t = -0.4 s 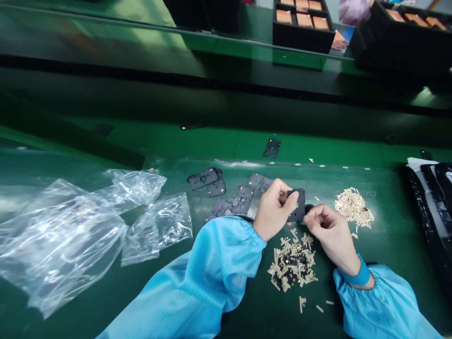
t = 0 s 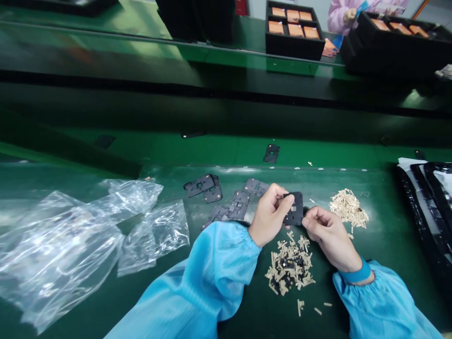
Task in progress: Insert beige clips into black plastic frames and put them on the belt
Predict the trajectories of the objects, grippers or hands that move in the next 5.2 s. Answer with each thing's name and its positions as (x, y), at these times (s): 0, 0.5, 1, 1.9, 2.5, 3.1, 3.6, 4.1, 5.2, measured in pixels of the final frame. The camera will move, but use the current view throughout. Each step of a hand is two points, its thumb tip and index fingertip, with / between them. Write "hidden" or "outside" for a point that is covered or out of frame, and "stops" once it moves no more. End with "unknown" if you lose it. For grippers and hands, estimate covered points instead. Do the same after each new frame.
black plastic frame: (294, 208) (300, 212) (294, 202) (294, 208) (294, 210) (291, 212) (291, 210) (294, 208) (299, 148)
small clip with beige backing: hidden (299, 213) (313, 203) (306, 212) (307, 213) (304, 215) hidden hidden hidden
left hand: (296, 196)/(287, 201) (300, 201)/(290, 204) (295, 196)/(291, 188) (296, 195)/(289, 199) (296, 196)/(290, 199) (294, 195)/(288, 199) (292, 193)/(288, 197) (286, 190)/(285, 195) (302, 218)/(305, 213)
right hand: (303, 218)/(308, 226) (307, 218)/(313, 226) (318, 207)/(318, 211) (309, 216)/(309, 221) (312, 217)/(310, 220) (309, 220)/(307, 222) (303, 228)/(307, 213) (308, 225)/(303, 217) (306, 216)/(304, 221)

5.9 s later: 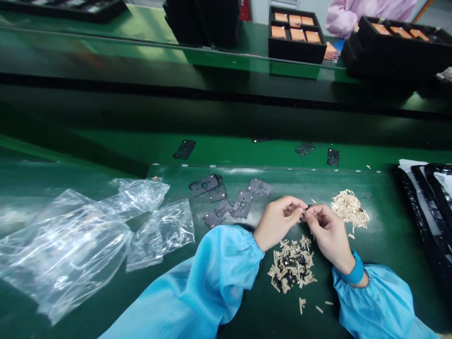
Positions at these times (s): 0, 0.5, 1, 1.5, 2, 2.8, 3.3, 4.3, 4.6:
black plastic frame: (262, 139) (262, 139) (262, 139) (262, 139) (262, 139) (262, 139) (262, 139) (262, 139) (310, 138)
small clip with beige backing: (305, 211) (306, 212) (305, 213) (304, 216) (307, 212) (307, 211) (317, 208) (308, 221) (308, 218)
left hand: (303, 211)/(307, 209) (304, 210)/(303, 213) (304, 211)/(302, 210) (299, 216)/(305, 221) (290, 207)/(299, 207) (303, 212)/(301, 216) (301, 213)/(301, 217) (299, 208)/(295, 200) (302, 151)/(305, 143)
right hand: (306, 213)/(305, 216) (307, 211)/(306, 213) (306, 215)/(307, 220) (305, 220)/(307, 224) (308, 217)/(310, 220) (311, 217)/(310, 217) (322, 208)/(319, 212) (309, 227)/(311, 233) (312, 219)/(312, 225)

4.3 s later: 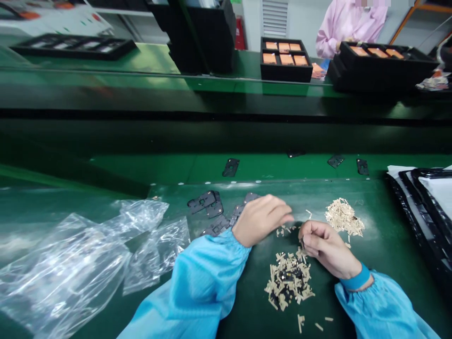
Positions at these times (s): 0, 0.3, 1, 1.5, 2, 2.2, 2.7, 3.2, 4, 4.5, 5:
black plastic frame: (296, 153) (300, 151) (295, 183) (282, 222) stops
left hand: (293, 219)/(289, 211) (296, 163)/(298, 155) (289, 183)/(296, 177) (292, 209)/(287, 213) stops
right hand: (302, 237)/(305, 244) (305, 229)/(307, 235) (309, 222)/(309, 227) (299, 233)/(302, 235) (296, 237)/(298, 240) (296, 238)/(299, 240) (295, 237)/(299, 239) (294, 236)/(298, 239) (295, 234)/(299, 237) (297, 236)/(299, 237) (292, 237)/(298, 237)

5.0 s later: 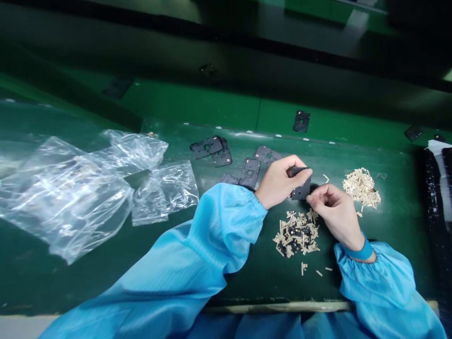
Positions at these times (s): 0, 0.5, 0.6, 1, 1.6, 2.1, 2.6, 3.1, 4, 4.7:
black plastic frame: (300, 184) (308, 185) (312, 184) (319, 184) (321, 175) (320, 177) (318, 180) (318, 179) (325, 178) (327, 178)
small clip with beige backing: hidden hidden (315, 195) (315, 192) (329, 179) (324, 185) (322, 188) hidden hidden hidden
left hand: (312, 171)/(304, 177) (314, 171)/(305, 177) (313, 170)/(304, 176) (316, 173)/(305, 177) (314, 168)/(300, 163) (314, 169)/(300, 166) (311, 167)/(299, 169) (312, 167)/(297, 168) (314, 169)/(298, 171) (321, 173)/(300, 172)
right hand: (306, 199)/(312, 201) (309, 198)/(315, 194) (318, 192)/(319, 198) (318, 193)/(316, 201) (336, 180)/(330, 184) (327, 187)/(324, 189) (324, 191)/(322, 195) (323, 194)/(322, 194) (317, 198)/(331, 177) (318, 197)/(329, 183)

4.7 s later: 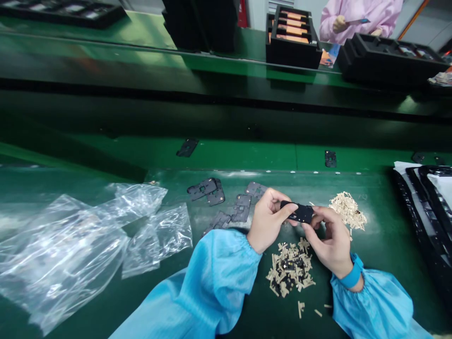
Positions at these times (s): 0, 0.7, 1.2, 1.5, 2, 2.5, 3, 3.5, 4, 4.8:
black plastic frame: (297, 212) (299, 213) (298, 214) (299, 212) (297, 216) (358, 156) stops
left hand: (301, 204)/(286, 203) (301, 205)/(286, 204) (301, 207)/(286, 205) (300, 203)/(286, 203) (304, 207)/(290, 205) (284, 188)/(287, 187) (282, 187)/(286, 187) (297, 218)/(299, 221) (287, 233)/(291, 234) (290, 231)/(293, 236)
right hand: (306, 225)/(312, 210) (305, 225)/(314, 211) (302, 226)/(308, 211) (303, 224)/(311, 204) (302, 225)/(306, 210) (300, 224)/(296, 214) (289, 242)/(289, 252) (303, 227)/(302, 233) (300, 234)/(299, 240) (302, 232)/(305, 240)

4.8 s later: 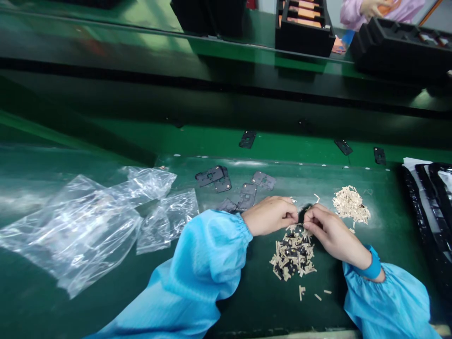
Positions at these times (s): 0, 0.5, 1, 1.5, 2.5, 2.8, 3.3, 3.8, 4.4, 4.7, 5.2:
black plastic frame: (247, 138) (247, 138) (247, 138) (247, 138) (247, 138) (247, 138) (247, 138) (247, 138) (247, 138) (247, 138) (274, 164)
small clip with beige backing: (301, 224) (308, 204) (308, 204) (307, 208) (311, 205) (309, 207) (307, 207) (318, 198) (304, 221) (309, 210) (313, 206)
left hand: (293, 221)/(296, 225) (305, 202)/(303, 206) (306, 203)/(306, 204) (303, 208)/(307, 214) (291, 199)/(298, 198) (304, 205)/(311, 203) (305, 206)/(303, 209) (306, 208)/(300, 205) (306, 230)/(299, 209) (299, 177)/(295, 175) (296, 146)/(298, 145)
right hand: (305, 222)/(308, 230) (311, 206)/(310, 207) (310, 206)/(309, 210) (309, 210)/(309, 214) (312, 208)/(312, 212) (312, 209)/(312, 214) (310, 213)/(307, 211) (319, 202)/(318, 211) (306, 227)/(307, 232) (315, 210)/(317, 217) (316, 204)/(317, 210)

